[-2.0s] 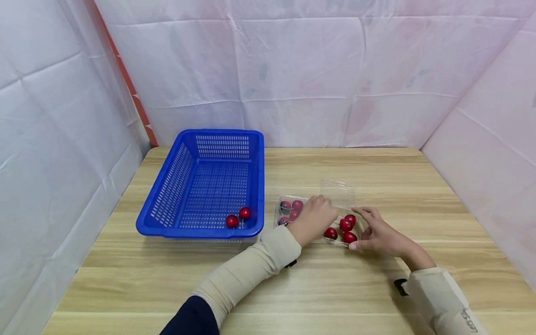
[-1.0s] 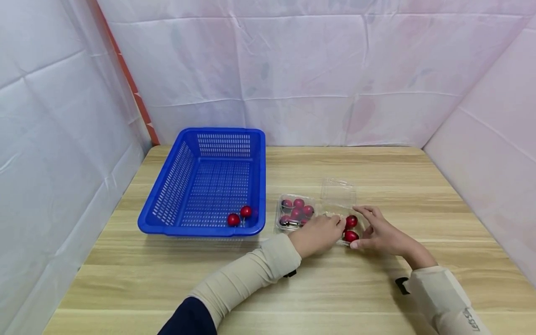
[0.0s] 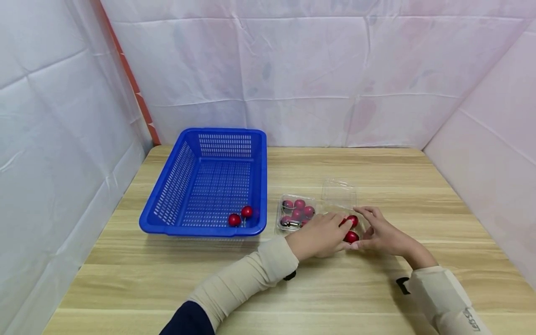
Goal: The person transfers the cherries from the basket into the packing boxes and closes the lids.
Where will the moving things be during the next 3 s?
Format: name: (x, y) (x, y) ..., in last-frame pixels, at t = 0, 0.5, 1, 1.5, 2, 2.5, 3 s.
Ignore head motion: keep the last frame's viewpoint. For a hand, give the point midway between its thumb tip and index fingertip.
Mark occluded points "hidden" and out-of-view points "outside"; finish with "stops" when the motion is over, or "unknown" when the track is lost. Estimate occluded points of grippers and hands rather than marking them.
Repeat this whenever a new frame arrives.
left hand: (363, 238) (359, 261) (344, 287) (308, 306) (282, 289) (254, 219) (248, 177)

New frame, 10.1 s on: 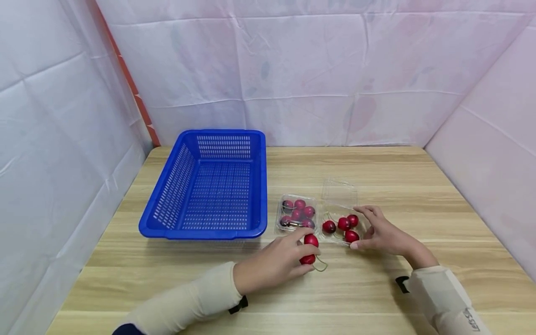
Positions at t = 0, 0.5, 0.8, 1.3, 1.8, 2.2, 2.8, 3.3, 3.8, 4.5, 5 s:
pair of red cherries: (309, 249) (330, 230) (335, 220) (337, 218) (338, 220) (336, 217) stops
left hand: (327, 264) (349, 242) (356, 229) (358, 227) (359, 229) (361, 243) (363, 244) (365, 243) (366, 243) (351, 240) (336, 251)
right hand: (363, 227) (363, 227) (363, 227) (363, 227) (363, 226) (364, 226) (364, 226) (364, 227) (364, 226) (365, 227) (372, 210)

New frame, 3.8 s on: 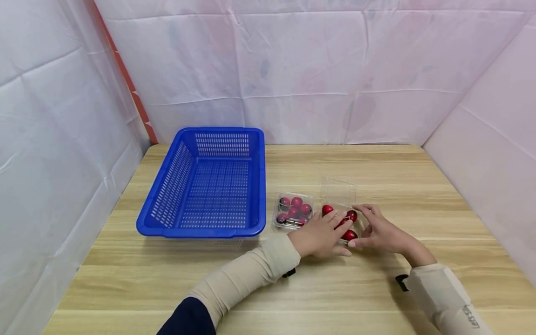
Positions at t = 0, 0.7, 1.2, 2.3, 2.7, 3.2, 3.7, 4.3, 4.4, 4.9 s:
left hand: (364, 241) (349, 238) (334, 249) stops
right hand: (362, 224) (363, 225) (369, 209) (370, 188) (368, 181) (378, 181) (365, 209) (359, 223) stops

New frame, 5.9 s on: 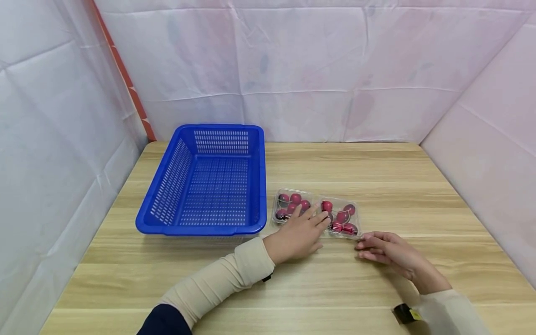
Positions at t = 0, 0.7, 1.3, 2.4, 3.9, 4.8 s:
pair of red cherries: (333, 223) (333, 223) (333, 223) (333, 232) (333, 231) (342, 230)
left hand: (337, 235) (337, 235) (340, 236) (332, 241) (333, 258) (326, 254)
right hand: (371, 242) (374, 239) (374, 240) (376, 251) (374, 253) (382, 239)

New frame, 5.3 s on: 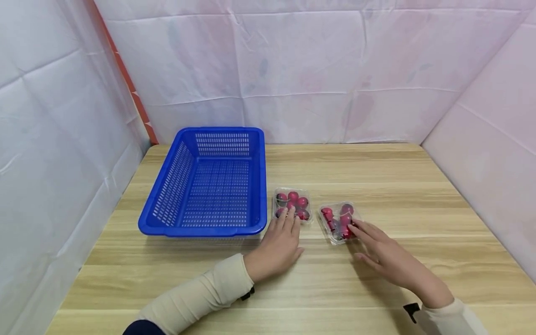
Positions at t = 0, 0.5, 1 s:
pair of red cherries: (337, 216) (331, 200) (332, 200)
pair of red cherries: (338, 228) (332, 210) (333, 210)
clear plastic clamshell box: (341, 221) (335, 205) (335, 204)
right hand: (363, 243) (351, 225) (351, 222)

